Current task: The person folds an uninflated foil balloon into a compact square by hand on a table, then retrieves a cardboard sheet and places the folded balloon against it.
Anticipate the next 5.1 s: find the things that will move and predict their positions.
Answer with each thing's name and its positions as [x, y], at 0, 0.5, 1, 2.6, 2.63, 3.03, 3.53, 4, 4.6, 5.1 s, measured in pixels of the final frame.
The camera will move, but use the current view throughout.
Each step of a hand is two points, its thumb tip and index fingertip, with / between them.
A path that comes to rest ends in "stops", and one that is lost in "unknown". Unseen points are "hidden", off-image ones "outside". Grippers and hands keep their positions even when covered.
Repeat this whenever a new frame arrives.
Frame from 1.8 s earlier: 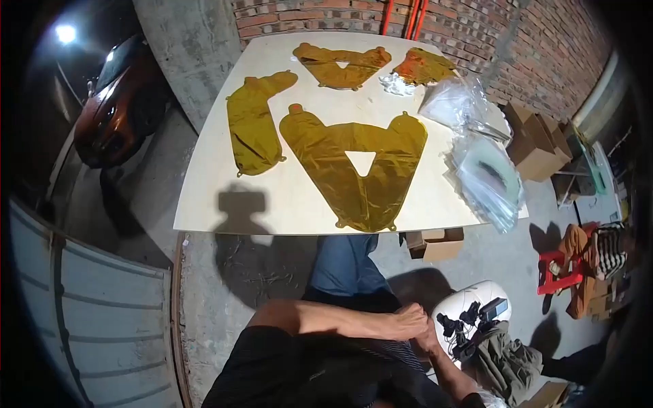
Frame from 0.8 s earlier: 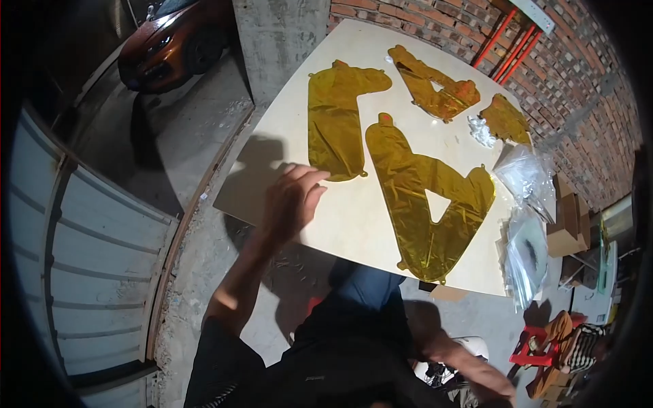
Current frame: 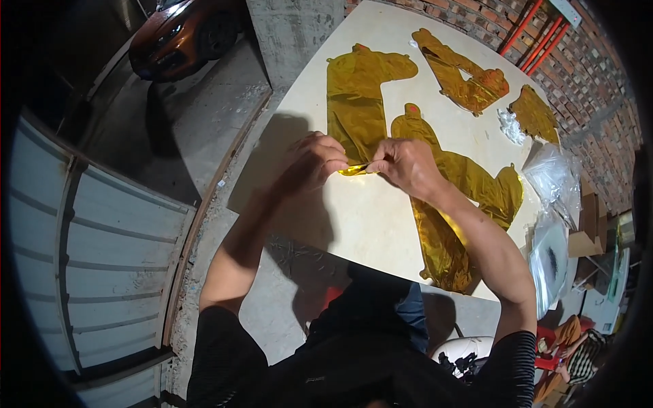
gold foil L-shaped balloon: [356, 104] [356, 107] [356, 108] [358, 104] [356, 104] [357, 103] [354, 99] [377, 17] [482, 40] [492, 192]
left hand: [341, 171]/[340, 161] [340, 157]/[345, 153] [345, 165]/[348, 153] [353, 147]/[347, 146] [353, 147]/[347, 145] [347, 147]/[341, 143] [340, 147]/[338, 115] [333, 153]/[333, 129] [349, 142]/[333, 121] [478, 135]/[469, 156]
right hand: [371, 165]/[381, 163] [370, 185]/[370, 172] [368, 158]/[376, 158] [372, 145]/[375, 142] [371, 143]/[374, 141] [367, 145]/[373, 143] [365, 135]/[370, 127] outside outside [494, 236]/[495, 223]

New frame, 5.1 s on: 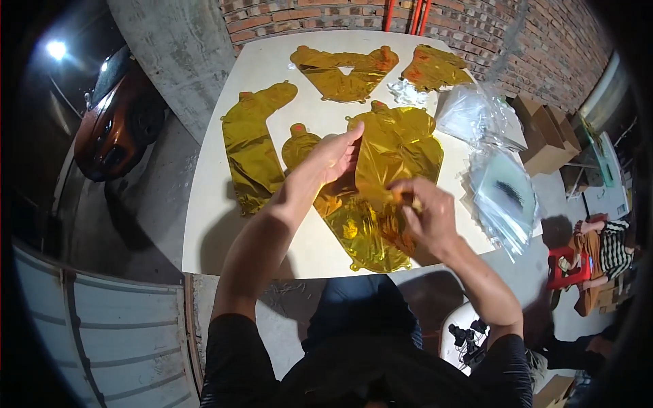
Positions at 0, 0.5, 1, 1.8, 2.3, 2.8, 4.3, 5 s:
gold foil L-shaped balloon: [393, 163] [382, 174] [373, 180] [372, 177] [369, 177] stops
left hand: [360, 120]/[369, 141] [358, 130]/[348, 124] [348, 139]/[338, 129] [348, 126]/[339, 121] [341, 129]/[336, 120] [342, 127]/[338, 119] [344, 166]/[349, 160] [336, 171]/[341, 162]
right hand: [410, 202]/[400, 191] [403, 250]/[396, 235] [397, 267]/[385, 255] [399, 274]/[385, 261] [400, 274]/[386, 261] [398, 273]/[386, 261] [437, 171]/[434, 155] [427, 90]/[423, 83]

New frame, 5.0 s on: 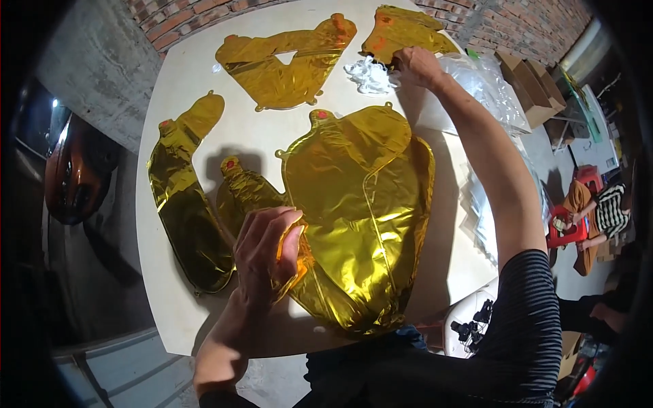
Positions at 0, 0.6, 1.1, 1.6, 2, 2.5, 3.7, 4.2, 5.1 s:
gold foil branched letter balloon: [406, 35] [404, 35] [401, 35] [399, 35] [400, 35] [392, 40] [539, 6] [555, 52] [580, 141]
left hand: [291, 226]/[295, 215] [302, 226]/[305, 214] [304, 224]/[306, 213] [304, 227]/[307, 215] [307, 226]/[310, 215] [306, 225]/[308, 212] [420, 54]/[406, 52] [477, 28]/[481, 5] [489, 100]/[466, 94]
right hand: [399, 63]/[393, 54] [399, 49]/[394, 46] [397, 46]/[395, 45] [348, 43]/[369, 40] [370, 36]/[373, 31] [389, 34]/[400, 42] unknown

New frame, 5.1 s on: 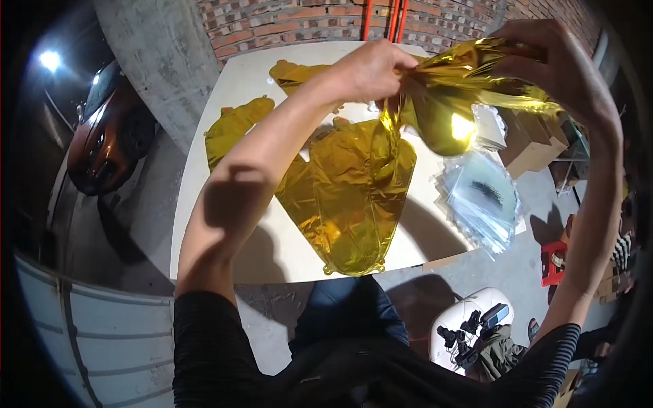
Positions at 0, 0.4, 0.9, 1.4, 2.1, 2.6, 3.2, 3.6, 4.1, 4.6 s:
gold foil branched letter balloon: [454, 87] [449, 75] [351, 175] [355, 180] [352, 189] [354, 190] stops
left hand: [420, 89]/[412, 90] [375, 87]/[376, 81] [321, 111]/[327, 100] [328, 134]/[321, 129] [331, 129]/[320, 131] [333, 132]/[321, 134] [321, 133]/[316, 123] [323, 133]/[318, 124] [340, 171]/[339, 151] [336, 186]/[334, 161]
right hand: [488, 73]/[483, 57] [520, 68]/[519, 55] [383, 254]/[372, 240] [369, 268]/[359, 252] [355, 275]/[346, 261] [355, 279]/[344, 265] [353, 275]/[345, 265] [352, 276]/[345, 266] [354, 277]/[345, 267] [377, 245]/[375, 233]

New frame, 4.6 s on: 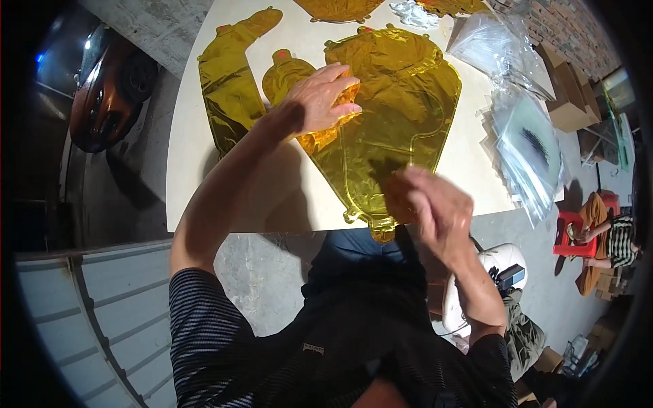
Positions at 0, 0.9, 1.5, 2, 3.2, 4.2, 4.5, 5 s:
gold foil letter A balloon: [326, 143] [326, 143] [316, 125] [333, 120] [369, 127] hidden hidden [374, 122]
gold foil branched letter balloon: [386, 122] [386, 122] [386, 122] [386, 122] [385, 139] hidden hidden [382, 134]
left hand: [355, 108]/[352, 78] [347, 104]/[344, 72] [282, 86]/[265, 90] [326, 75]/[315, 64] [350, 139]/[341, 92] unknown
right hand: [409, 191]/[406, 175] [385, 135]/[386, 122] [384, 134]/[384, 122] [386, 133]/[387, 121] [385, 133]/[386, 118] [399, 123]/[395, 107] [367, 75]/[358, 66] [324, 53]/[337, 49]

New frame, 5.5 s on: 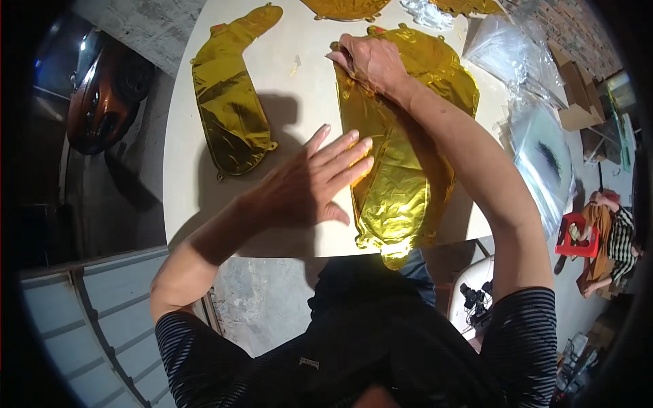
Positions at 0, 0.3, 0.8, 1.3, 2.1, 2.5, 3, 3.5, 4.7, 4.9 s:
gold foil letter A balloon: [386, 138] [386, 142] [387, 138] [392, 136] [403, 135] [401, 130] [396, 135] [396, 132] [383, 137] [382, 137]
gold foil branched letter balloon: [400, 158] [399, 162] [402, 160] [405, 153] [410, 149] [408, 146] [397, 176] [401, 190] [389, 201] [389, 202]
left hand: [346, 221]/[367, 157] [339, 269]/[363, 207] [353, 178]/[350, 113] [392, 149]/[366, 87] [391, 143]/[369, 89] unknown
right hand: [332, 56]/[348, 51] [329, 54]/[346, 49] [330, 55]/[345, 51] [333, 51]/[350, 51] [457, 90]/[469, 94] [443, 61]/[460, 74] [381, 50]/[388, 49] [432, 67]/[423, 55] [398, 143]/[391, 101] [393, 138]/[390, 101]

